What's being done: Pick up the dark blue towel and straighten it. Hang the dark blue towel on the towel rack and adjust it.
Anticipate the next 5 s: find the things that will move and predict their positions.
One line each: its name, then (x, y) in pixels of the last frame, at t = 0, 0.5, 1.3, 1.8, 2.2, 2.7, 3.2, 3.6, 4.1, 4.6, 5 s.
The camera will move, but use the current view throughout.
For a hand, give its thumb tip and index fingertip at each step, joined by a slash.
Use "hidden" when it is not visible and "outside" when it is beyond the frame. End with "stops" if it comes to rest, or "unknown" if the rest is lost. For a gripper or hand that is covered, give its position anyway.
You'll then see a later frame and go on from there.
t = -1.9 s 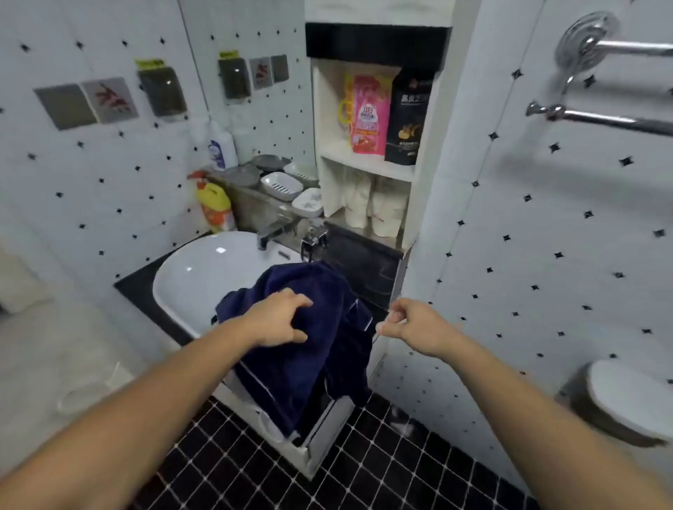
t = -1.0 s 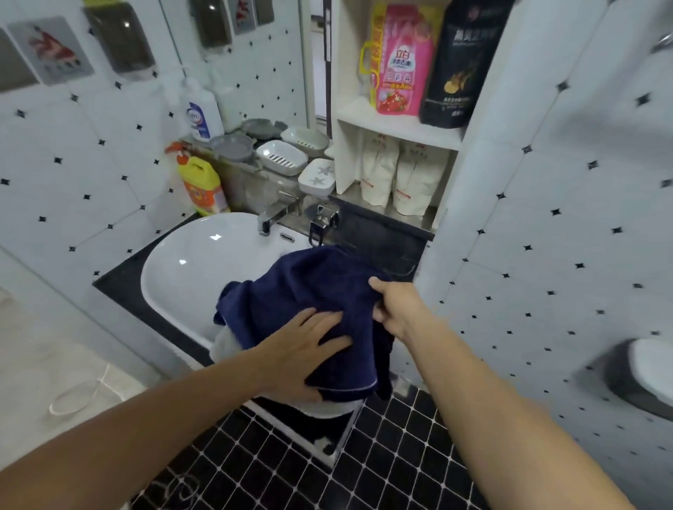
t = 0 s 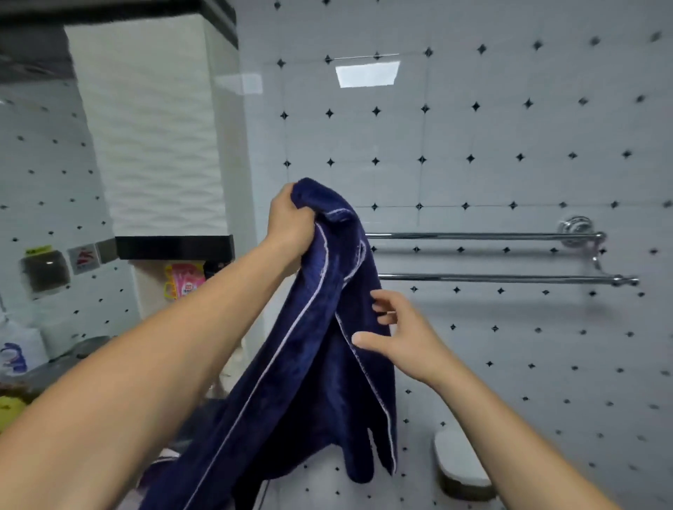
dark blue towel: (300, 368) (340, 434) (434, 472) (487, 454) (579, 493) (652, 470) (609, 463) (531, 467) (431, 447) (377, 501) (387, 492)
left hand: (309, 213)/(319, 192) (361, 249)/(371, 244) (456, 269)/(459, 266) (537, 280)/(531, 282) (462, 320)/(466, 317) (467, 272)/(463, 278) (416, 259)/(413, 272) (414, 274)/(414, 276) (384, 188)/(381, 210) (308, 279)/(307, 281) (362, 361)/(373, 335)
right hand: (353, 339)/(367, 296) (412, 272)/(407, 273) (455, 273)/(465, 268) (630, 350)/(621, 354) (665, 298)/(664, 299) outside (658, 263)/(659, 266) (621, 306)/(640, 315) (568, 407)/(568, 414) (481, 409)/(486, 403) (406, 377)/(392, 336)

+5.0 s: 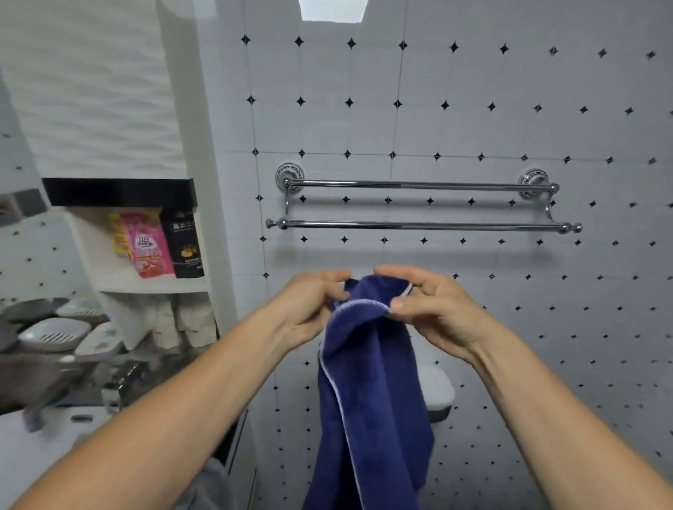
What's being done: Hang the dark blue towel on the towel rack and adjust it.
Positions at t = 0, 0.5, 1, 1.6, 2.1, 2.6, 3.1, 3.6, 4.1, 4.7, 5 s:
dark blue towel: (373, 415) (414, 382) (379, 392) (374, 396) (360, 387) (333, 395) (331, 395) (358, 399) (360, 390) (365, 390) (378, 394)
left hand: (341, 305)/(351, 280) (375, 269)/(387, 259) (382, 256)/(392, 257) (356, 278)/(360, 252) (309, 243)/(303, 224) (279, 255)/(283, 234) (234, 244)/(235, 229) (248, 296)/(256, 281) (261, 285)/(267, 271) (253, 271)/(260, 266) (259, 280)/(264, 277)
right hand: (388, 315)/(374, 278) (374, 258)/(377, 249) (376, 267)/(384, 271) (365, 259)/(373, 265) (433, 378)/(451, 365) (418, 435)/(426, 403) (438, 355)/(457, 350) (449, 305)/(458, 292) (483, 285)/(469, 285) (462, 298)/(471, 287) (456, 283)/(472, 286)

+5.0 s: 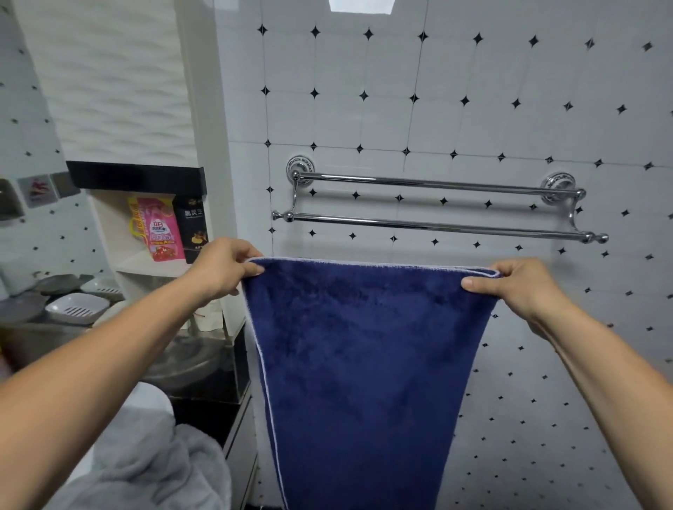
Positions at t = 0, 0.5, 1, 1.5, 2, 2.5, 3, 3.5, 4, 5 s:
dark blue towel: (366, 394) (368, 369) (391, 325) (380, 411) (371, 411) (368, 426) (372, 403) (376, 408) (363, 410) (369, 424)
left hand: (258, 270)/(263, 268) (272, 254)/(270, 257) (293, 174)/(293, 167) (288, 303)/(293, 303) (282, 297)/(286, 300) (271, 281)/(272, 285) (266, 276)/(266, 282) (270, 273)/(267, 279) (271, 276)/(270, 282) (272, 295)/(267, 298)
right hand: (458, 287)/(475, 291) (471, 274)/(471, 273) (520, 201)/(521, 196) (479, 321)/(478, 315) (474, 318)/(503, 316) (466, 316)/(495, 318) (460, 296)/(486, 296) (464, 290)/(494, 293) (442, 333)/(477, 325) (467, 326)/(489, 329)

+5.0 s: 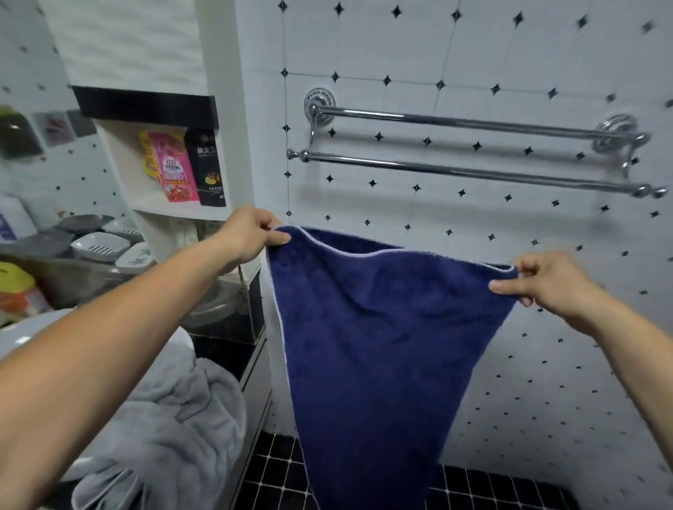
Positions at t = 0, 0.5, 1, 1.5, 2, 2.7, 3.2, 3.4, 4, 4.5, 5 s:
dark blue towel: (379, 368) (371, 361) (380, 363) (401, 346) (393, 365) (396, 358) (406, 308) (418, 279) (415, 210) (428, 178) (429, 175)
left hand: (286, 238)/(281, 240) (287, 242)/(279, 243) (282, 235)/(279, 236) (316, 269)/(312, 261) (293, 240)/(287, 240) (287, 238)/(287, 239) (309, 207)/(306, 214) (318, 198)/(318, 201) (342, 139)/(336, 135) (349, 120)/(350, 92) (358, 108)/(352, 95)
right hand: (490, 280)/(515, 284) (489, 291)/(495, 291) (502, 265)/(507, 266) (531, 249)/(522, 247) (518, 259)/(517, 257) (509, 269)/(514, 265) (522, 235)/(517, 235) (523, 221)/(520, 222) (521, 153)/(531, 158) (533, 130)/(544, 109) (526, 120)/(543, 116)

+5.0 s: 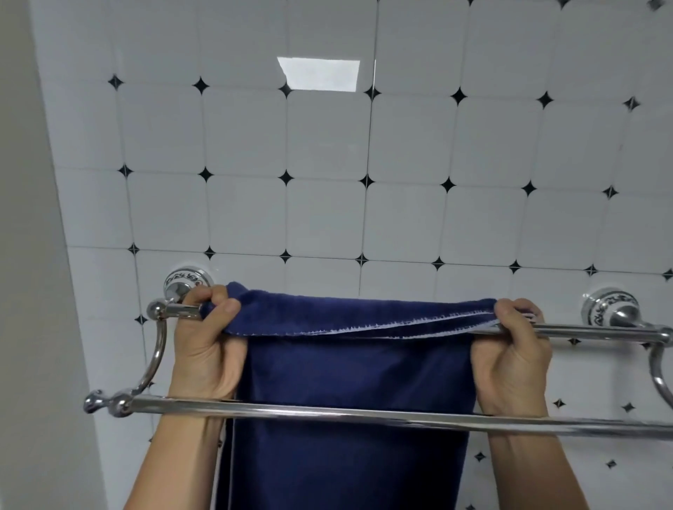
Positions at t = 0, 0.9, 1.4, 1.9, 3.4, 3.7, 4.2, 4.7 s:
dark blue towel: (355, 421) (365, 424) (366, 431) (372, 430) (341, 466) (336, 477) (329, 465) (327, 488)
left hand: (235, 301)/(213, 293) (232, 319)/(234, 337) (236, 333)/(248, 330) (223, 486)/(224, 480) (219, 421)/(219, 404) (220, 396)/(225, 399) (190, 387)/(199, 376) (200, 310)/(188, 332)
right hand: (491, 306)/(517, 310) (517, 310)/(501, 348) (530, 327)/(495, 360) (486, 493)/(465, 509) (487, 402)/(493, 415) (481, 404)/(489, 418) (474, 455)/(472, 460) (496, 312)/(496, 335)

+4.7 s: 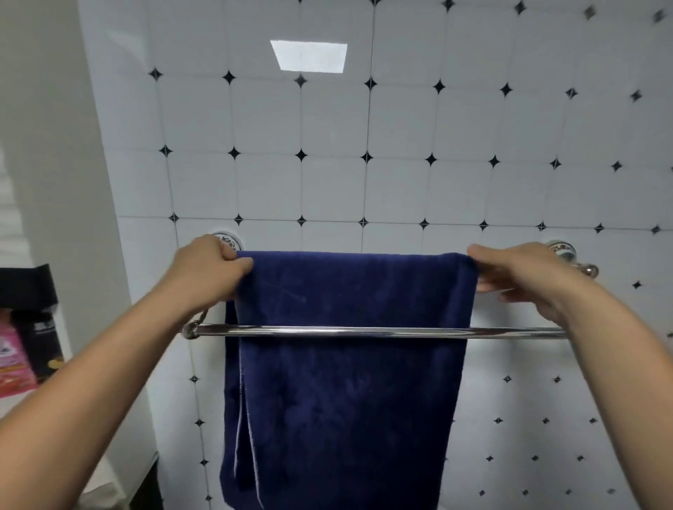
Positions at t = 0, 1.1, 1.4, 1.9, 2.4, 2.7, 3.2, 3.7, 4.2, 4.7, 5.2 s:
dark blue towel: (347, 379) (372, 387) (366, 382) (376, 384) (365, 382) (366, 386) (359, 379) (326, 374) (348, 374) (335, 380) (366, 368)
left hand: (243, 259)/(233, 277) (230, 285)/(218, 279) (253, 262)/(242, 265) (214, 237)/(213, 250) (231, 292)/(210, 288) (242, 275)/(228, 276) (247, 234)/(247, 242) (223, 246)/(223, 248) (245, 257)/(238, 266) (228, 248)/(209, 267) (238, 277)/(229, 285)
right hand: (466, 253)/(466, 271) (485, 275)/(505, 279) (469, 269)/(470, 278) (474, 266)/(490, 282) (481, 314)/(476, 299) (461, 274)/(460, 286) (472, 252)/(493, 264) (430, 258)/(431, 264) (459, 256)/(460, 262) (466, 262)/(470, 287) (483, 278)/(478, 284)

